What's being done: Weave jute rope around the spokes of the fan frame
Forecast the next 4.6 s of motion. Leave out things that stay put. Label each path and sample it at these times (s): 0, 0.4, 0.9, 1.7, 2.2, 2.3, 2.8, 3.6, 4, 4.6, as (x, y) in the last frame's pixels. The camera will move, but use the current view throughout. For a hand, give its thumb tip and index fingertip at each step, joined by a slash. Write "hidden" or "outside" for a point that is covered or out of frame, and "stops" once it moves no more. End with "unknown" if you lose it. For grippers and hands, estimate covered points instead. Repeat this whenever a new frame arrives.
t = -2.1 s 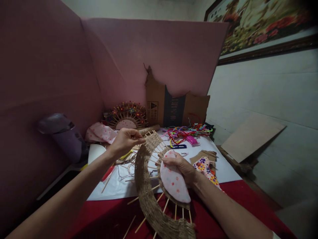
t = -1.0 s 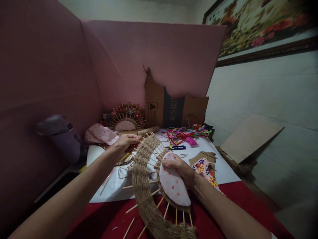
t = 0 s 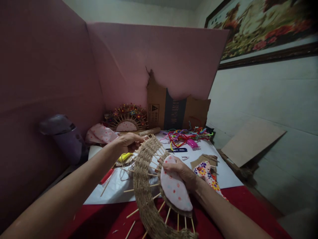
left hand: (148, 139)/(142, 142) (150, 136)/(141, 141) (150, 143)/(146, 142) (150, 137)/(149, 137) (148, 141)/(149, 142) (149, 143)/(149, 143) (151, 135)/(145, 138) (149, 139)/(149, 141) (151, 138)/(151, 139) (148, 146)/(147, 144)

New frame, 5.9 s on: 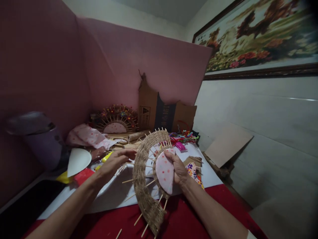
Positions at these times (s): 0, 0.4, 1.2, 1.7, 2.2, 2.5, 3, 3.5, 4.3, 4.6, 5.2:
jute-woven fan frame with pink dotted center: (152, 175) (149, 184) (150, 185) (154, 177) (153, 178) (152, 178) (150, 183) (150, 182) (150, 182) (150, 182) (154, 174)
left hand: (132, 160)/(138, 156) (135, 158)/(136, 157) (135, 164)/(136, 158) (138, 179)/(136, 178) (139, 176)/(137, 177) (138, 171)/(131, 174) (137, 162)/(136, 165) (136, 162)/(136, 163) (131, 170)/(133, 165) (131, 171)/(134, 166) (139, 181)/(140, 178)
right hand: (165, 152)/(166, 154) (160, 158)/(162, 158) (161, 159)/(162, 158) (167, 152)/(169, 152) (166, 153)/(166, 153) (165, 154)/(168, 153) (162, 157)/(165, 155) (162, 157)/(165, 156) (162, 157)/(165, 155) (162, 157)/(165, 156) (168, 152)/(170, 151)

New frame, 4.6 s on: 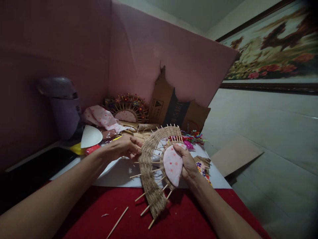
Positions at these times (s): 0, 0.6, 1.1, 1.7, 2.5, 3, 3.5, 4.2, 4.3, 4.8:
jute-woven fan frame with pink dotted center: (158, 168) (163, 161) (163, 160) (163, 161) (159, 166) (159, 166) (160, 166) (165, 158) stops
left hand: (142, 153)/(144, 149) (150, 162)/(150, 160) (146, 163)/(146, 162) (147, 161)/(142, 161) (150, 147)/(149, 151) (147, 145)/(146, 148) (147, 145)/(147, 148) (153, 154)/(153, 155) (153, 160)/(155, 157) (150, 160)/(148, 158)
right hand: (173, 147)/(176, 147) (179, 143)/(181, 143) (180, 143)/(181, 142) (179, 142)/(181, 143) (176, 145)/(178, 145) (174, 146)/(177, 145) (175, 146)/(177, 145) (181, 142)/(182, 143) stops

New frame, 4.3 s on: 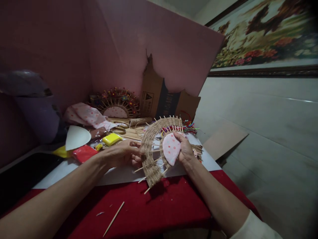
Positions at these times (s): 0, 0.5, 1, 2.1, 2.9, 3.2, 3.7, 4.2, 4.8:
jute-woven fan frame with pink dotted center: (158, 150) (158, 149) (157, 150) (154, 159) (154, 160) (154, 160) (157, 165) (150, 179) (149, 182)
left hand: (145, 154)/(147, 151) (142, 155)/(140, 153) (141, 154)/(139, 153) (141, 144)/(140, 145) (137, 143)/(137, 144) (138, 143)/(136, 145) (131, 136)/(136, 133) (135, 134)/(134, 137) (139, 143)/(131, 148)
right hand: (173, 134)/(174, 133) (173, 133)/(174, 133) (173, 133)/(175, 133) (168, 137)/(170, 136) (167, 136)/(170, 136) (167, 136)/(169, 137) (166, 138)/(167, 140) (152, 158)/(153, 155) (151, 162)/(152, 158)

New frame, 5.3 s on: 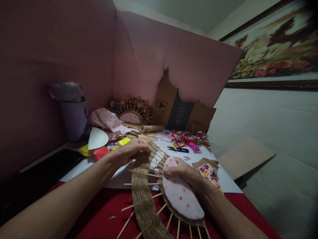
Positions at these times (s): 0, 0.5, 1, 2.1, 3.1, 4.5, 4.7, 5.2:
jute-woven fan frame with pink dotted center: (161, 191) (162, 190) (166, 187) (167, 174) (166, 174) stops
left hand: (151, 152)/(146, 153) (153, 145)/(151, 150) (155, 145)/(157, 146) (154, 154)/(154, 150) (151, 157)/(152, 153) (152, 158)/(153, 153) (152, 154)/(152, 149) (154, 151)/(151, 151)
right hand: (165, 171)/(163, 166) (166, 169)/(164, 164) (171, 159)/(170, 158) (177, 150)/(176, 149) stops

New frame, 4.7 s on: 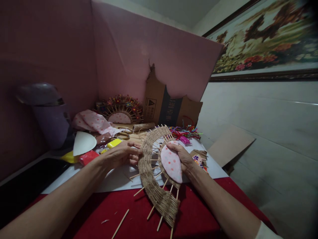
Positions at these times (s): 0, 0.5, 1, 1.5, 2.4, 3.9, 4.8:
jute-woven fan frame with pink dotted center: (158, 171) (158, 172) (158, 173) (158, 173) (158, 173) (158, 170) (164, 158)
left hand: (143, 153)/(143, 148) (145, 150)/(142, 150) (142, 150)/(140, 150) (141, 150)/(139, 150) (143, 150)/(141, 149) (143, 161)/(147, 154) (152, 163)/(151, 167)
right hand: (167, 147)/(169, 146) (166, 147)/(168, 147) (166, 147)/(168, 146) (166, 147)/(168, 146) (166, 148)/(167, 147) (167, 147)/(168, 145) (175, 139)/(176, 138)

